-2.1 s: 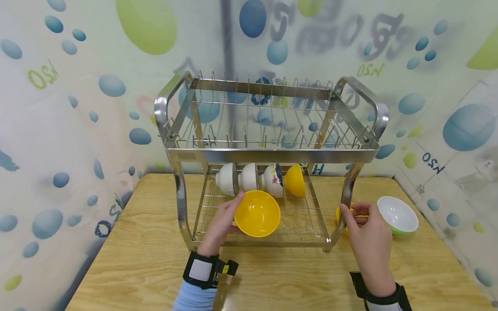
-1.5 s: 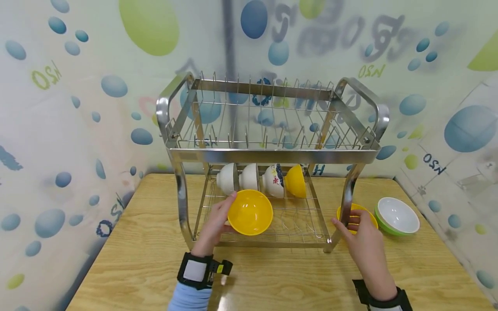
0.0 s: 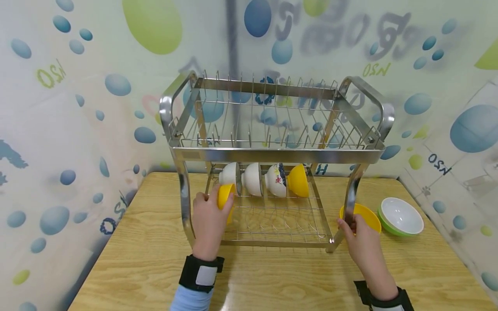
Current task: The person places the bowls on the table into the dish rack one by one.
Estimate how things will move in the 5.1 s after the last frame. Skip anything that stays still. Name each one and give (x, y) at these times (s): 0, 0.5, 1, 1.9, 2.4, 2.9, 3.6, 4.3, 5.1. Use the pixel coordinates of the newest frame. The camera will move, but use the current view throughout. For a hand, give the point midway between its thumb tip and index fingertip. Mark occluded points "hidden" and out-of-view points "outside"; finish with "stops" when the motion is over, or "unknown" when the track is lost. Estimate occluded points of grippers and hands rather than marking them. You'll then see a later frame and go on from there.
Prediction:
left hand: (222, 191) (227, 197) (226, 198) (224, 199) (229, 196) (240, 193) (239, 194) (231, 194) (223, 194)
right hand: (338, 221) (338, 219) (338, 220) (338, 221) (342, 216) (357, 213) (376, 221) (379, 228) (372, 233)

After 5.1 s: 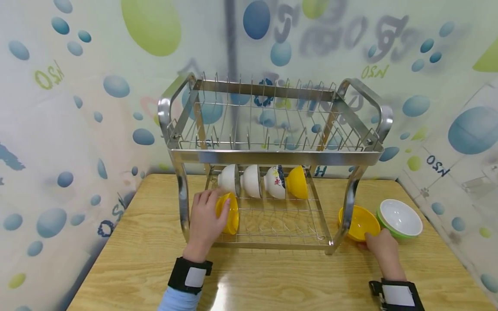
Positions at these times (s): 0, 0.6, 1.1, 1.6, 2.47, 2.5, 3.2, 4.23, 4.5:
yellow plastic bowl: (360, 223) (365, 224) (369, 224) (374, 225) (377, 227) (377, 228) (349, 225) (311, 222) (306, 222)
left hand: (222, 196) (222, 196) (222, 194) (230, 191) (244, 192) (244, 193) (251, 194) (265, 197) (271, 199)

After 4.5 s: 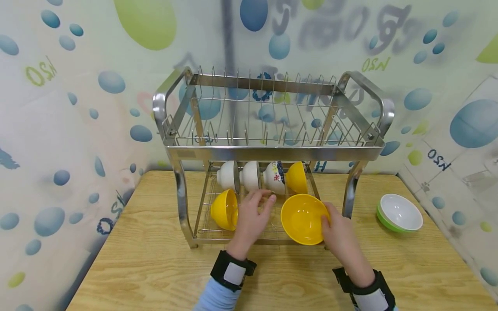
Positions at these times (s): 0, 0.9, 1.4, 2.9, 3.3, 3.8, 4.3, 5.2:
yellow plastic bowl: (305, 219) (295, 220) (292, 220) (286, 221) (279, 213) (272, 208) (268, 206) (264, 204)
left hand: (270, 195) (275, 199) (274, 200) (272, 204) (263, 198) (255, 194) (253, 190) (249, 189)
right hand: (318, 210) (307, 210) (303, 209) (294, 208) (301, 206) (316, 208) (333, 211) (339, 217)

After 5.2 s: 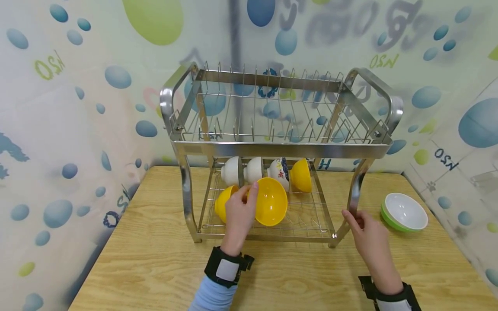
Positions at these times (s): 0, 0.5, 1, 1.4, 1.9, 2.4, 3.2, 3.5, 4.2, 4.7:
yellow plastic bowl: (268, 201) (262, 199) (255, 196) (255, 197) (258, 199) (258, 201) (258, 204) stops
left hand: (254, 186) (249, 184) (250, 184) (254, 186) (257, 190) (259, 193) stops

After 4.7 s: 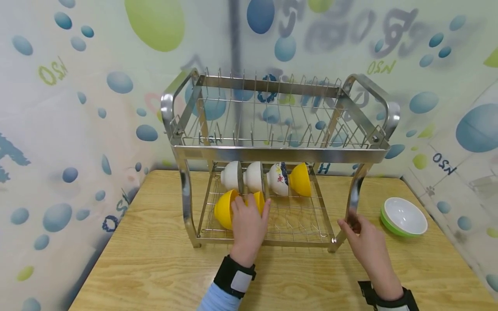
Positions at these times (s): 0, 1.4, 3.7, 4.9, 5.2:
left hand: (257, 200) (236, 193) (220, 196) stops
right hand: (339, 219) (384, 212) unknown

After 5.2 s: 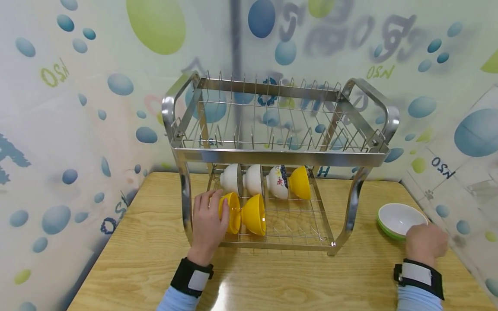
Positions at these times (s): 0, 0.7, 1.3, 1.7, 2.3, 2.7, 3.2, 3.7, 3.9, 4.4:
wide white bowl: (404, 220) (405, 220) (409, 217) (407, 216) (404, 215) (405, 218) (398, 219) (392, 222) (387, 223) (368, 226)
left hand: (220, 197) (223, 196) (226, 193) (228, 191) (233, 189) (236, 189) (241, 189) (243, 189) (245, 190) (249, 190)

